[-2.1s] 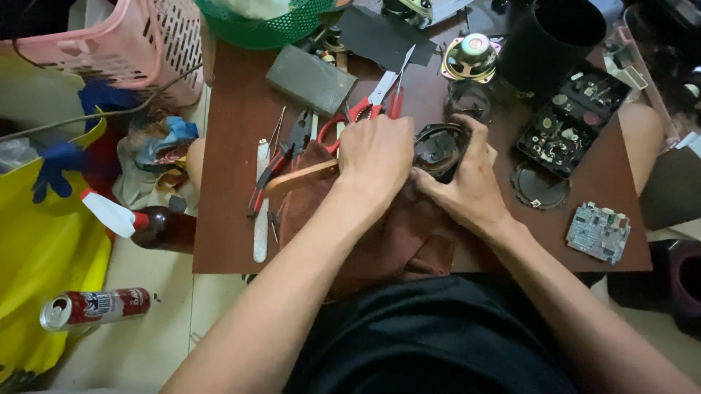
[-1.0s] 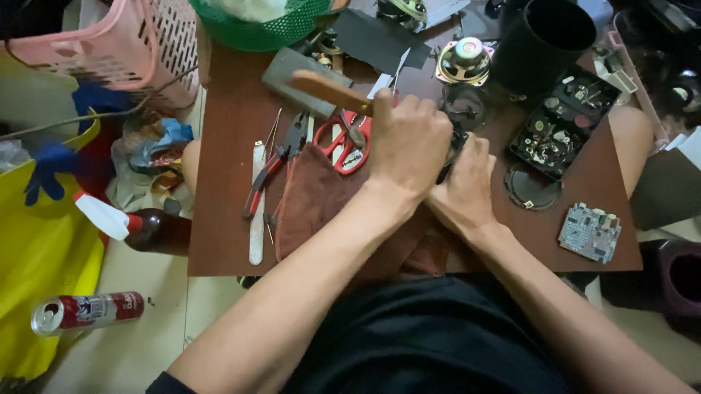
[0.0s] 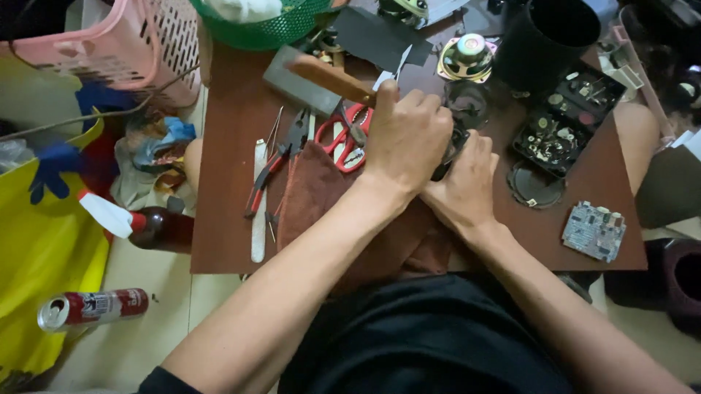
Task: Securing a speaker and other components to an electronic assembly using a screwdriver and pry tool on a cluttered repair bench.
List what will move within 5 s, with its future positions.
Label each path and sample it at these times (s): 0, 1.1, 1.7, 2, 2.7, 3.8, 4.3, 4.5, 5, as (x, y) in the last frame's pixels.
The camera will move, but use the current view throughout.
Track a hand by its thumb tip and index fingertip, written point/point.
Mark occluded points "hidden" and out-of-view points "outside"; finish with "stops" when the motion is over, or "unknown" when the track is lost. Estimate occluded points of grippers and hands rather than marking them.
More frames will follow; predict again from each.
wooden-handled knife: (366, 96) (367, 89) (349, 105) (380, 79) (365, 85) (340, 107) (347, 122) (349, 123) (337, 123)
left hand: (441, 122)/(438, 126) (425, 120)/(429, 148) (421, 127)/(421, 135) (440, 125)/(436, 126) (429, 120)/(428, 126) (410, 126)/(415, 129) (423, 131)/(424, 137) (430, 126)/(425, 126) (416, 126)/(414, 123)
right hand: (411, 171)/(451, 151) (415, 163)/(452, 146) (413, 176)/(451, 151) (405, 174)/(451, 151) (410, 173)/(449, 145) (412, 172)/(448, 147) (426, 177)/(456, 157) (430, 163)/(463, 135) (421, 171)/(460, 133)

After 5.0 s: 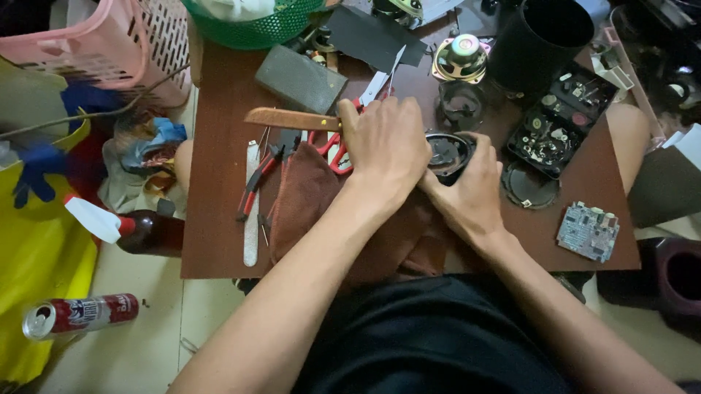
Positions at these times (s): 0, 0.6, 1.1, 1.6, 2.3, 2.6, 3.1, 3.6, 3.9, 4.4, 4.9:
wooden-handled knife: (333, 124) (334, 149) (328, 160) (323, 167) (314, 142) (311, 132) (310, 139) (322, 127) (334, 108) (313, 146) (323, 128)
black round speaker frame: (445, 155) (445, 169) (445, 165) (435, 163) (427, 156) (428, 147) (421, 161) stops
left hand: (414, 127)/(411, 124) (438, 148)/(424, 144) (423, 152)/(411, 148) (416, 153)/(403, 152) (403, 137)/(393, 131) (389, 123)/(390, 121) (382, 144)/(386, 143) (391, 142)/(395, 143) (399, 145)/(401, 145) (384, 153)/(385, 160) (391, 148)/(395, 156)
right hand: (418, 172)/(457, 135) (450, 147)/(449, 136) (480, 144)/(488, 145) (439, 129)/(452, 133) (405, 193)/(453, 121) (413, 181)/(445, 115) (404, 195)/(430, 129) (392, 191)/(428, 134) (391, 191)/(429, 133) (400, 191)/(434, 127) (392, 196)/(425, 162)

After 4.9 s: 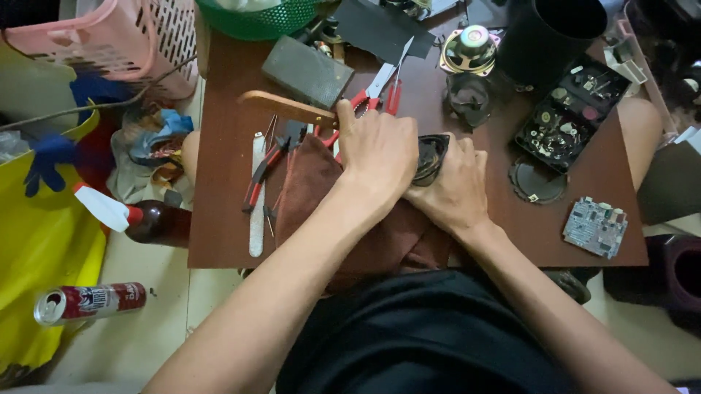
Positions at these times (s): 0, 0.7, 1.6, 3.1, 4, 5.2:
wooden-handled knife: (329, 119) (331, 117) (352, 93) (340, 116) (327, 139) (344, 90)
left hand: (397, 140)/(401, 148) (398, 135)/(400, 143) (417, 128)/(422, 135) (413, 135)/(414, 142) (403, 137)/(400, 146) (412, 126)/(415, 134)

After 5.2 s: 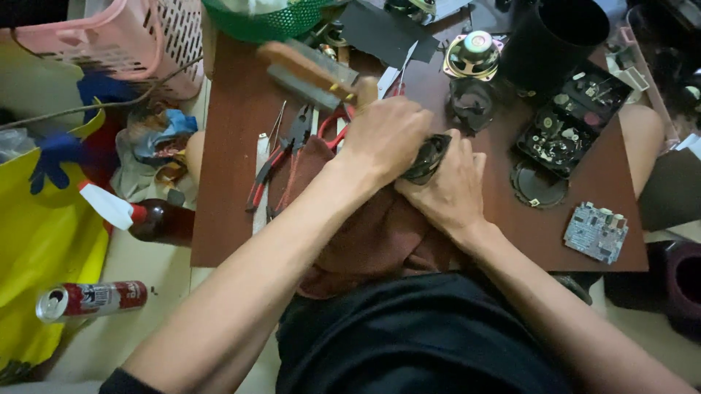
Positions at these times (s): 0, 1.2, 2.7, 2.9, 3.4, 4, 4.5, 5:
wooden-handled knife: (347, 93) (361, 93) (355, 107) (344, 119) (351, 113) (319, 151) (317, 147) (311, 155)
black round speaker frame: (426, 156) (430, 156) (436, 157) (432, 156) (435, 157) (426, 149) (418, 143) (417, 143)
left hand: (414, 129)/(417, 137) (426, 120)/(418, 134) (426, 137)/(423, 134) (418, 131)/(419, 133) (427, 136)/(430, 136) (408, 128)/(399, 129) (407, 131)/(403, 128) (404, 136)/(400, 133)
right hand: (391, 183)/(435, 148) (392, 181)/(435, 146) (389, 180)/(434, 147) (385, 181)/(434, 146) (388, 177)/(435, 146) (399, 172)/(438, 149) (456, 153)/(455, 106) (476, 120)/(462, 139)

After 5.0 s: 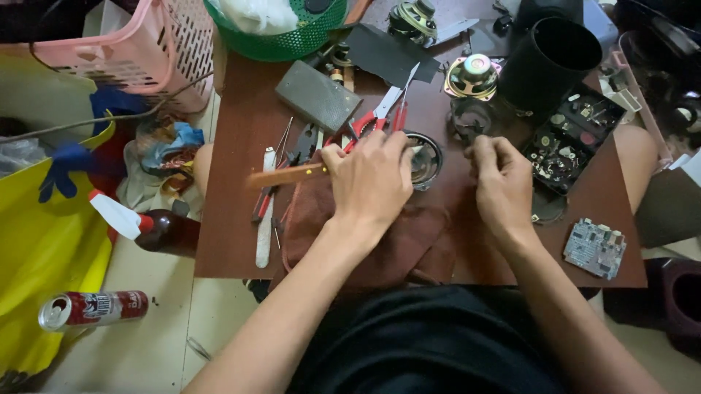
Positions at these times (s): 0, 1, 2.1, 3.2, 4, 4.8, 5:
wooden-handled knife: (319, 170) (352, 124) (338, 115) (347, 126) (352, 130) (354, 130) (348, 133)
black round speaker frame: (421, 160) (431, 165) (424, 153) (430, 151) stops
left hand: (408, 153)/(404, 150) (429, 140)/(424, 149) (412, 117)/(413, 122) (415, 120)/(418, 129) (428, 137)/(418, 144) (425, 133)/(428, 139) (417, 125)/(420, 130)
right hand: (477, 139)/(464, 156) (407, 183)/(436, 153) (393, 179)/(435, 130) (397, 177)/(432, 136) (405, 171)/(434, 136) (405, 174)/(433, 135) (411, 176)/(437, 134)

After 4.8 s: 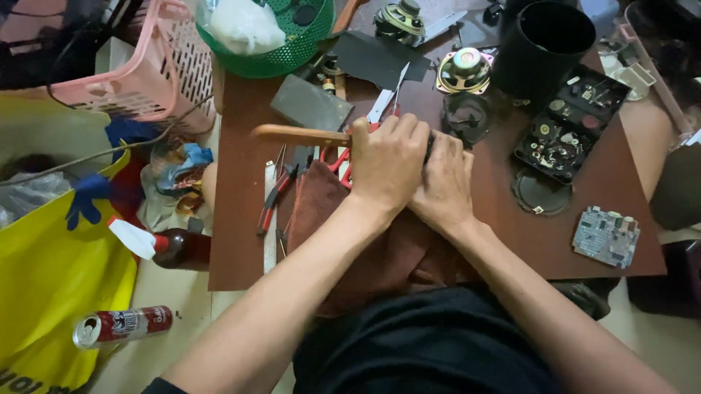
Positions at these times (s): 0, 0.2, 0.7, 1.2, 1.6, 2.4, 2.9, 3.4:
wooden-handled knife: (343, 139) (337, 142) (336, 142) (338, 141) (355, 129) (339, 140) (335, 140) (338, 132)
left hand: (413, 136)/(417, 141) (405, 128)/(408, 133) (405, 131)/(407, 132) (407, 127)/(407, 130) (423, 140)/(426, 142) (407, 125)/(406, 131) (399, 127)/(403, 127) (408, 128)/(411, 129)

